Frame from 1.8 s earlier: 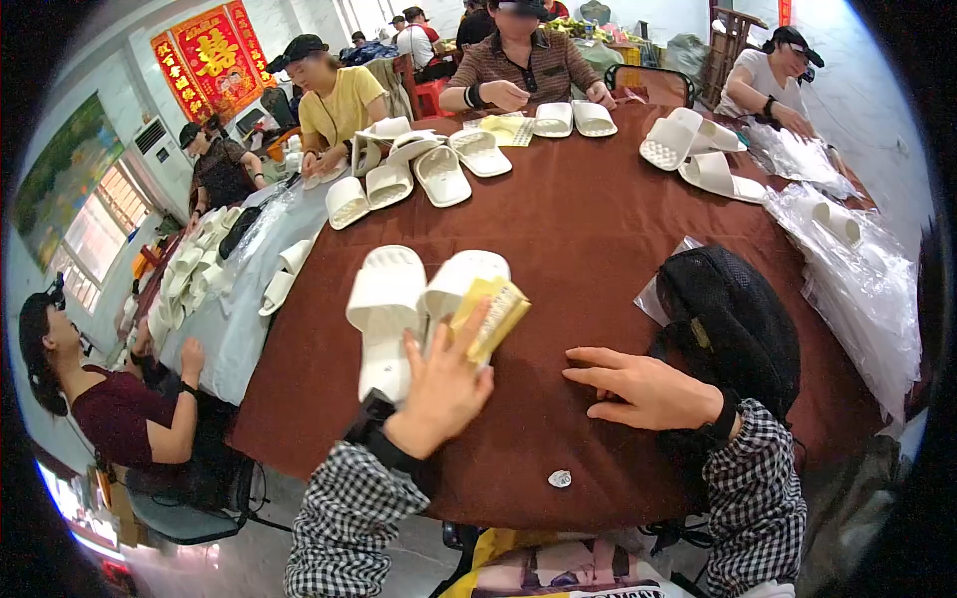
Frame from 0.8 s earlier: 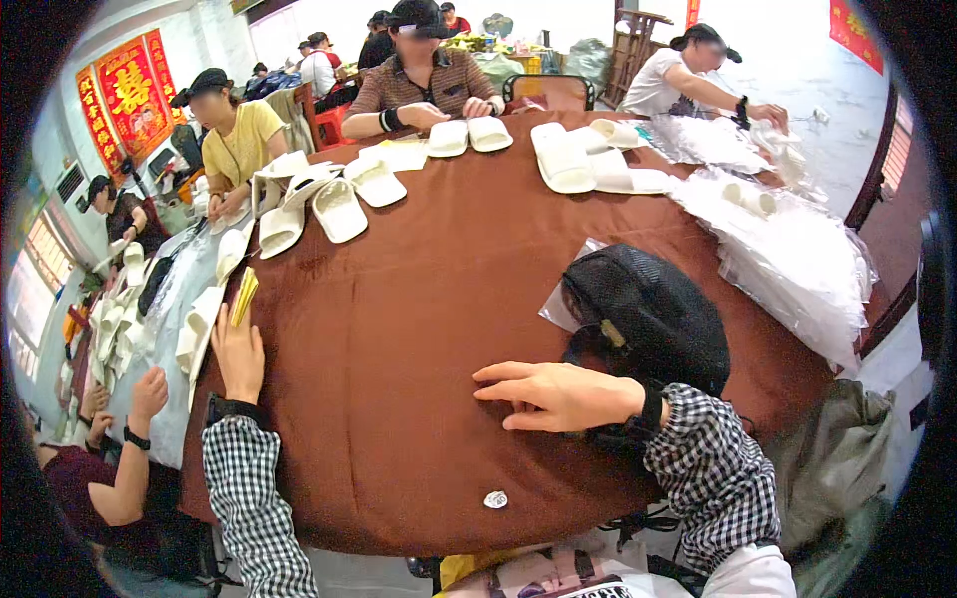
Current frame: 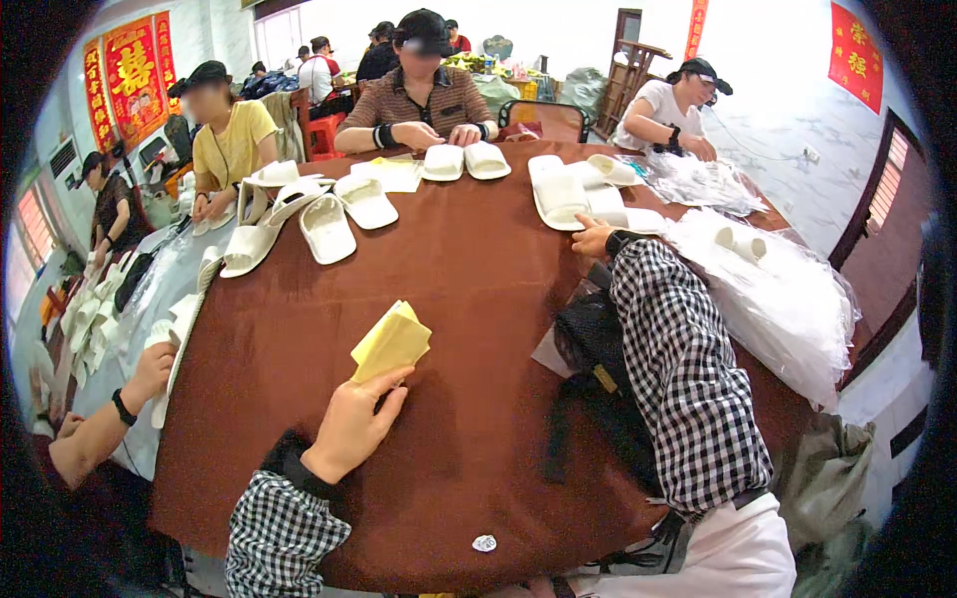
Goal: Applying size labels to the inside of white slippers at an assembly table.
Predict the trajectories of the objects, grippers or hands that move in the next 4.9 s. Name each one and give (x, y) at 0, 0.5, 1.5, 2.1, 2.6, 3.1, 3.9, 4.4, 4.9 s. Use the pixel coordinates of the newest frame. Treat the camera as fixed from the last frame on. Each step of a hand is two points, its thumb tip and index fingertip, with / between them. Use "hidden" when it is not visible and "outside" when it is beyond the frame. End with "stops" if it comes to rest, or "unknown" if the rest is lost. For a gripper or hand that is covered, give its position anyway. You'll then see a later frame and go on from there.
yellow size label sheets: (390, 342) (352, 328) (298, 318) (304, 303) (358, 309) (332, 320) (365, 326) (353, 336) (351, 337)
white slipper: (558, 191) (532, 195) (424, 340) (435, 332) (427, 336) (429, 363) (436, 393) (423, 408) (430, 408)
white slipper: (621, 214) (583, 224) (410, 407) (516, 408) (499, 386) (514, 375) (506, 375) (505, 387) (505, 383)
size 38 sticker: hidden hidden (368, 397) (508, 447) (480, 423) (519, 416) (529, 411) (530, 425) (528, 424)
left hand: (405, 390)/(409, 369) (378, 371)/(373, 365) (299, 341)/(304, 307) (333, 340)/(318, 289) (396, 380)/(366, 306) (369, 365)/(342, 309) (397, 384)/(387, 331) (384, 399)/(375, 341) (384, 392)/(370, 334)
right hand: (575, 256)/(574, 256) (555, 242)/(558, 238) (423, 448)/(409, 415) (560, 410)/(558, 409) (542, 406)/(536, 397) (543, 391)/(539, 382) (538, 386)/(531, 351) (538, 402)/(523, 377) (532, 419)/(533, 413)

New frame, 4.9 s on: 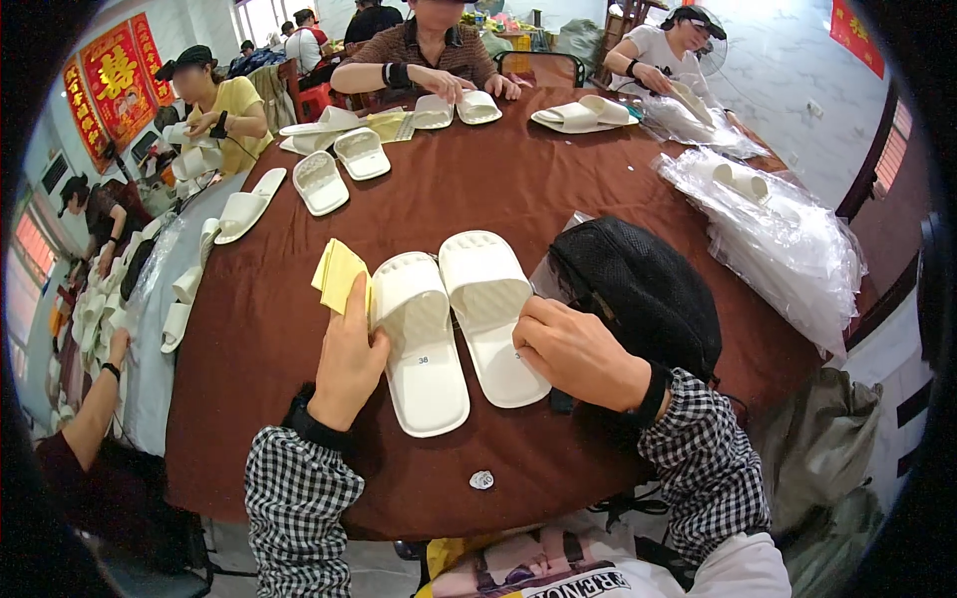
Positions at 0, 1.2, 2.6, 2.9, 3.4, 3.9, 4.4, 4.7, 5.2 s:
yellow size label sheets: (341, 277) (341, 271) (439, 304) (454, 320) (460, 338) (459, 345) (460, 340) (458, 336) (374, 263)
size 38 sticker: (519, 353) (479, 476) stops
size 42 sticker: hidden hidden (429, 329) (468, 359) (469, 353) (475, 350) (476, 347) (480, 349) (509, 324)
left hand: (376, 330)/(360, 273) (378, 326)/(364, 271) (428, 330)/(447, 284) (466, 367)/(472, 294) (466, 364)/(471, 312) (469, 360)/(473, 327) (465, 356)/(470, 331) (464, 355)/(467, 323) (393, 305)/(386, 255)
right hand: (525, 350)/(526, 343) (507, 482)/(491, 456) (487, 379)/(485, 363) (487, 360)/(483, 324) (490, 359)/(489, 334) (488, 358)/(488, 336) (493, 353)/(491, 337) (493, 349)/(494, 337) (517, 315)/(522, 312)

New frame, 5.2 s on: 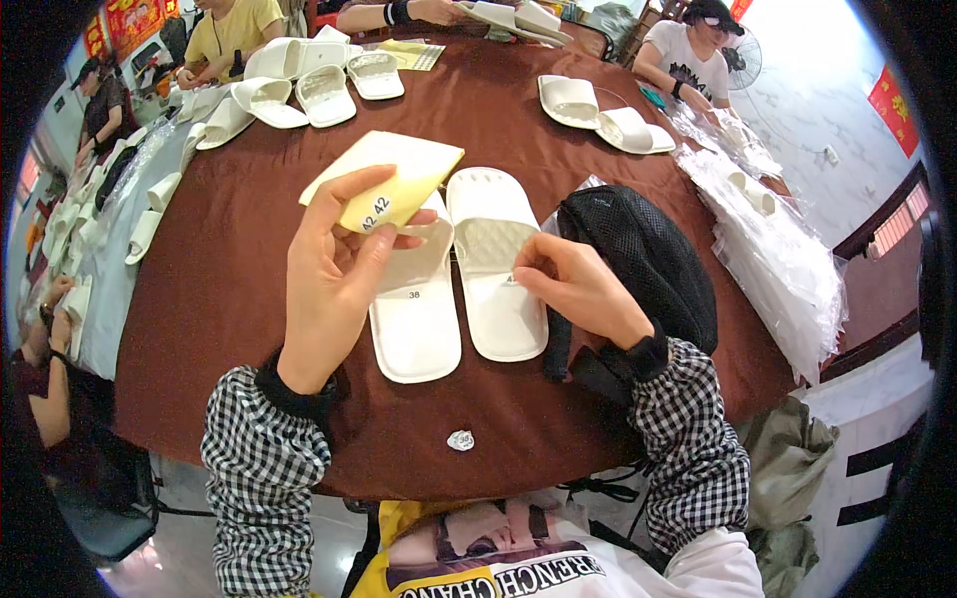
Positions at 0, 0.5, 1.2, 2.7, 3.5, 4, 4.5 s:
left hand: (395, 231)/(398, 171) (381, 222)/(380, 161) (384, 229)/(387, 164) (376, 219)/(377, 160) (374, 221)/(374, 159) stops
right hand: (523, 270)/(526, 267) (515, 274)/(519, 273) (517, 277)/(526, 274) (545, 322)/(521, 291) (544, 318)/(526, 288) (546, 316)/(521, 290) (547, 314)/(517, 285)

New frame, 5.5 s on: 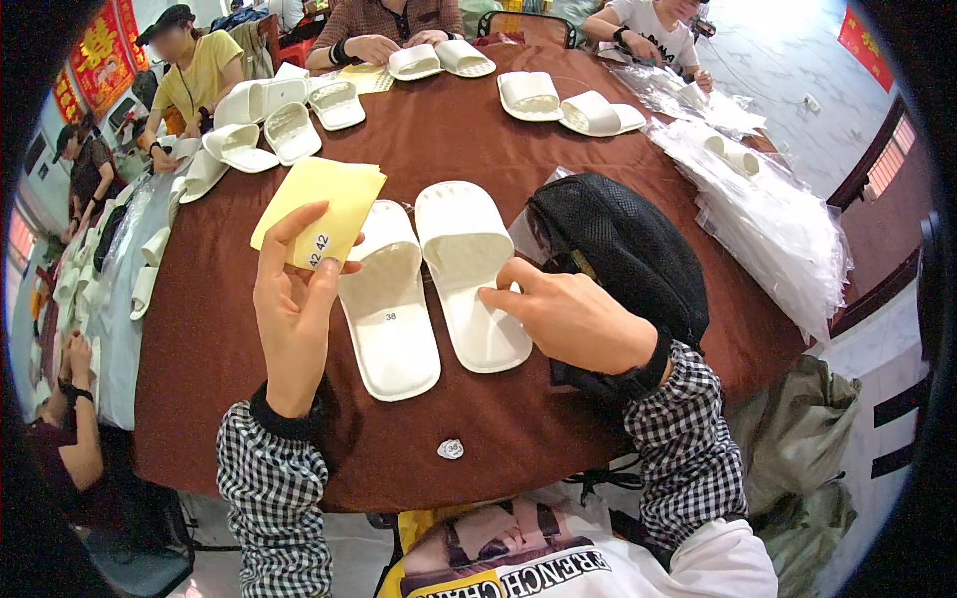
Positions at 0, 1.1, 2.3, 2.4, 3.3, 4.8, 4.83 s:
yellow size label sheets: (318, 212) (319, 212) (315, 209) (319, 212) (433, 304) (323, 221) (332, 229)
white slipper: (387, 300) (387, 300) (387, 300) (387, 300) (322, 310) (135, 299) (135, 299)
white slipper: (473, 277) (473, 277) (473, 277) (473, 277) (404, 287) (147, 281) (147, 281)
left hand: (332, 257)/(323, 201) (333, 261)/(321, 200) (313, 251)/(325, 211) (318, 256)/(335, 220) (452, 380)/(439, 307) (328, 281)/(323, 240) (344, 286)/(339, 246)
right hand: (532, 320)/(499, 294) (531, 323)/(492, 296) (510, 307)/(492, 282) (505, 310)/(486, 286) (491, 299)/(478, 298) (571, 127)/(567, 117) (574, 125)/(570, 112)

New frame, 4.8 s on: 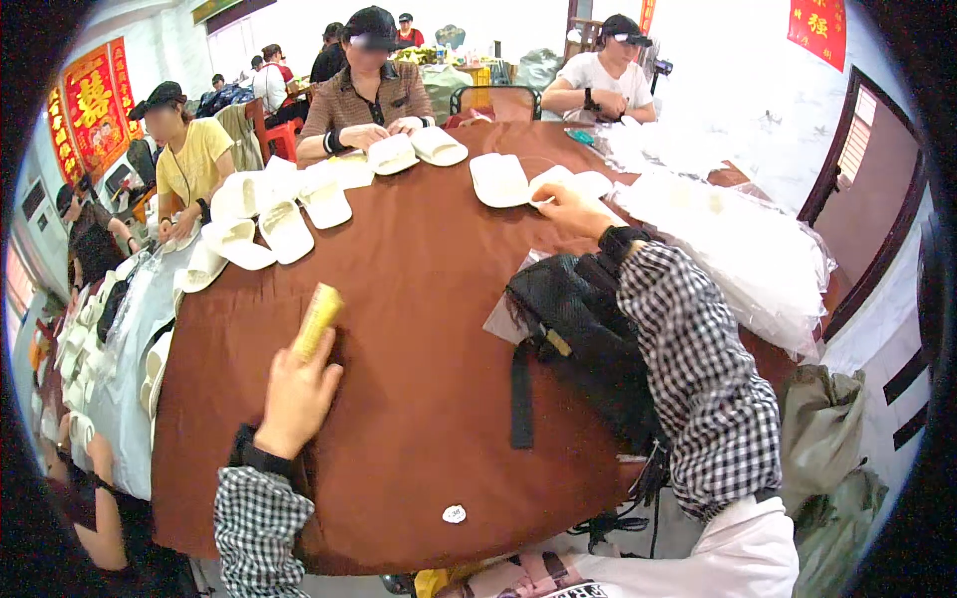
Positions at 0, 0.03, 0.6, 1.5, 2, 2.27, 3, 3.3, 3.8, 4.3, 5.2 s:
yellow size label sheets: (317, 321) (325, 329) (368, 346) (273, 320) (294, 323) (328, 310) (335, 304) (358, 330) (410, 361) (426, 355) (408, 386)
white slipper: (499, 181) (499, 181) (483, 183) (367, 432) (364, 449) (372, 442) (395, 415) stops
white slipper: (570, 188) (561, 189) (538, 206) (373, 342) (418, 390) (441, 409) (468, 381) stops
left hand: (326, 376)/(318, 339) (341, 380)/(334, 344) (370, 394)/(364, 352) (335, 384)/(287, 329) (361, 412)/(313, 326) (383, 408)/(350, 317) (359, 354)/(358, 304) (376, 377)/(374, 336) (422, 409)/(432, 367) (424, 399)/(409, 347) (423, 392)/(411, 370)
right hand: (532, 210)/(527, 200) (535, 206)/(530, 194) (525, 213)/(531, 198) (390, 308)/(374, 293) (443, 352)/(432, 334) (475, 386)/(446, 331) (504, 358)/(487, 309) (494, 357)/(480, 315) (447, 399)/(420, 343) (451, 375)/(439, 336) (444, 385)/(440, 375)

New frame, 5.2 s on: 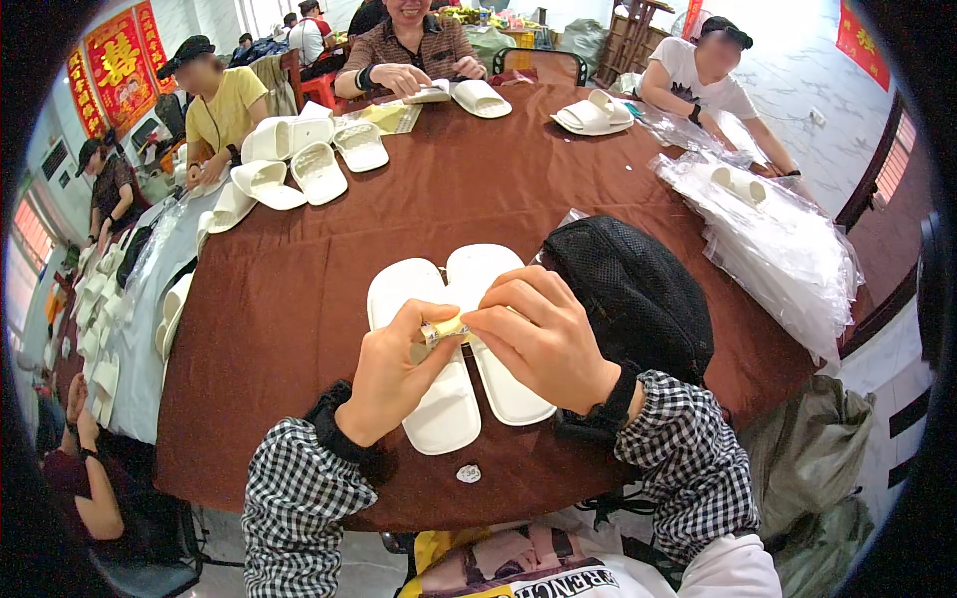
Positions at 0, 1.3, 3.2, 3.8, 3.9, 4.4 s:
yellow size label sheets: (444, 329) (371, 247) (369, 245) stops
small size number sticker: (464, 332) (442, 378) stops
left hand: (459, 338)/(449, 313) (359, 268)/(351, 242) (356, 263)/(351, 237) (353, 268)/(349, 242) stops
right hand: (482, 332)/(480, 320) (451, 376)/(454, 368) (474, 392)/(453, 381) (487, 395)/(448, 378) (488, 396)/(452, 377) (496, 400)/(452, 380)

